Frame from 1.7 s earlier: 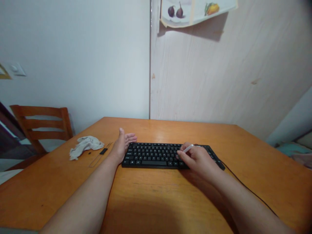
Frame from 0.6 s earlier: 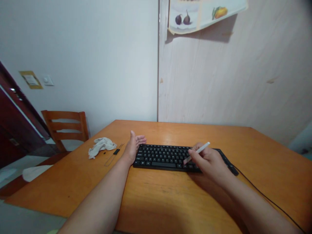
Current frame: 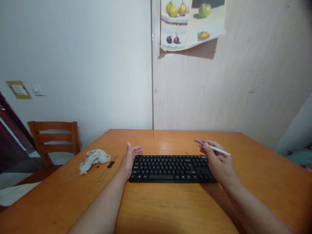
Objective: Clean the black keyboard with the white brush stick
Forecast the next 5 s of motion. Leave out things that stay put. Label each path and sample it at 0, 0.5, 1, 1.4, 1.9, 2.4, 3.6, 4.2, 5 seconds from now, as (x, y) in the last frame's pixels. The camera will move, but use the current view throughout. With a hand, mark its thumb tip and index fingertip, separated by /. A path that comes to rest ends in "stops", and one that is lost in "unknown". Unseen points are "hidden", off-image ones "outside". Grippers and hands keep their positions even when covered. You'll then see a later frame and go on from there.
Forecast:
white brush stick: (213, 148) (211, 148) (209, 149) (212, 150) (217, 149) (217, 151) (206, 148) (194, 132) (157, 138)
black keyboard: (178, 169) (180, 168) (182, 167) (183, 168) (183, 169) (186, 170) (186, 161) (182, 157) (182, 157)
left hand: (128, 143)/(141, 148) (128, 145)/(142, 151) (126, 147)/(140, 152) (127, 146)/(141, 151) (131, 146)/(142, 151) (135, 142)/(145, 150) (142, 136)/(149, 145) (139, 135)/(148, 139) (138, 134)/(150, 137)
right hand: (205, 145)/(201, 143) (204, 145)/(200, 146) (203, 145)/(199, 145) (206, 146)/(201, 144) (211, 146)/(208, 145) (210, 149)/(208, 146) (202, 147)/(200, 143) (189, 131)/(187, 135) (153, 140)/(154, 142)

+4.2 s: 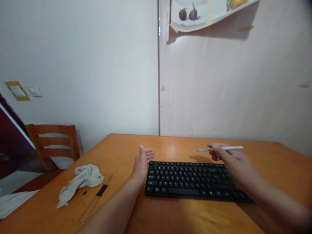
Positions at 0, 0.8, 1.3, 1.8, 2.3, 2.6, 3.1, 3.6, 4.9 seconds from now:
white brush stick: (220, 149) (164, 153) (164, 153) (161, 157) (165, 155) (170, 153) (172, 151) (175, 152) (181, 150)
right hand: (213, 146)/(209, 151) (159, 155)/(160, 158) (160, 155)/(160, 158) (156, 159)/(157, 163) (162, 158)/(162, 161) (166, 156)/(167, 160) (169, 154)/(169, 157) (173, 155)/(175, 159) (177, 152)/(180, 155)

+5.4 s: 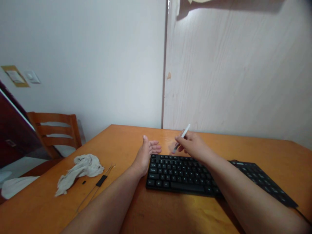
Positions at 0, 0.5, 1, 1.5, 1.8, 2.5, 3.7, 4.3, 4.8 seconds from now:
white brush stick: (181, 138) (169, 139) (162, 141) (167, 143) (170, 143) (179, 144) (199, 144) (205, 144) (212, 144)
right hand: (176, 137)/(177, 142) (163, 143)/(165, 145) (156, 144)/(157, 147) (162, 147)/(164, 149) (166, 147)/(168, 149) (176, 148)/(177, 149) (195, 148)/(197, 151) (200, 148)/(203, 150) (211, 150)/(212, 149)

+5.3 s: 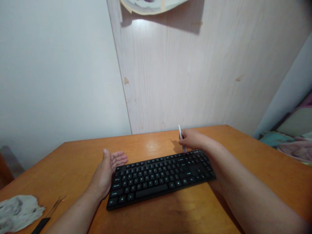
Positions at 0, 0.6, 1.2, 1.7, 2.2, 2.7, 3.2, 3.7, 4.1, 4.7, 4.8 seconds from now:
white brush stick: (182, 138) (178, 141) (171, 136) (153, 145) (153, 146) (156, 145) (146, 154) (126, 163) (129, 167) (145, 162) (147, 160)
left hand: (105, 149)/(124, 154) (108, 150)/(125, 154) (119, 149)/(124, 151) (147, 161)/(154, 166) (142, 161)/(144, 172) (112, 150)/(115, 160) (113, 152)/(120, 160) (110, 151)/(119, 159) stops
right hand: (181, 144)/(182, 144) (178, 146)/(179, 147) (165, 139)/(168, 141) (145, 151)/(149, 152) (148, 144)/(152, 148) (149, 145)/(153, 150) (138, 155)/(144, 158) (117, 168)/(124, 167) (122, 171)/(127, 172) (141, 166)/(143, 167) (144, 166)/(145, 166)

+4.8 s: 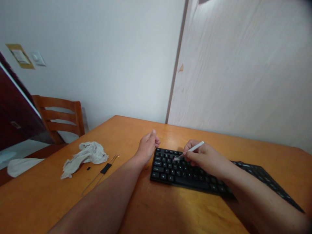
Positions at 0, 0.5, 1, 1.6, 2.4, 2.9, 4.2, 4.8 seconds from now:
white brush stick: (189, 151) (202, 150) (214, 152) (225, 151) (229, 151) (231, 149) (172, 154) (189, 156)
right hand: (185, 154)/(186, 155) (199, 155)/(199, 154) (212, 156)/(212, 155) (226, 156)/(228, 157) (230, 157)/(232, 157) (227, 153)/(231, 154) (166, 156)/(168, 158) (186, 160)/(185, 160)

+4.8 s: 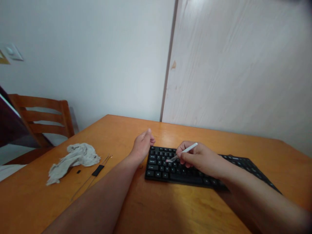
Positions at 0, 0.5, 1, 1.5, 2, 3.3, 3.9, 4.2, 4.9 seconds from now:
white brush stick: (183, 153) (195, 152) (205, 152) (215, 152) (222, 152) (224, 152) (203, 144) (178, 142) (166, 147)
right hand: (180, 157)/(179, 157) (193, 157)/(191, 157) (202, 157)/(201, 157) (214, 156)/(213, 156) (223, 158)/(224, 159) (221, 154)/(229, 159) (195, 143)/(199, 147) (173, 146)/(176, 146) (162, 151)/(164, 150)

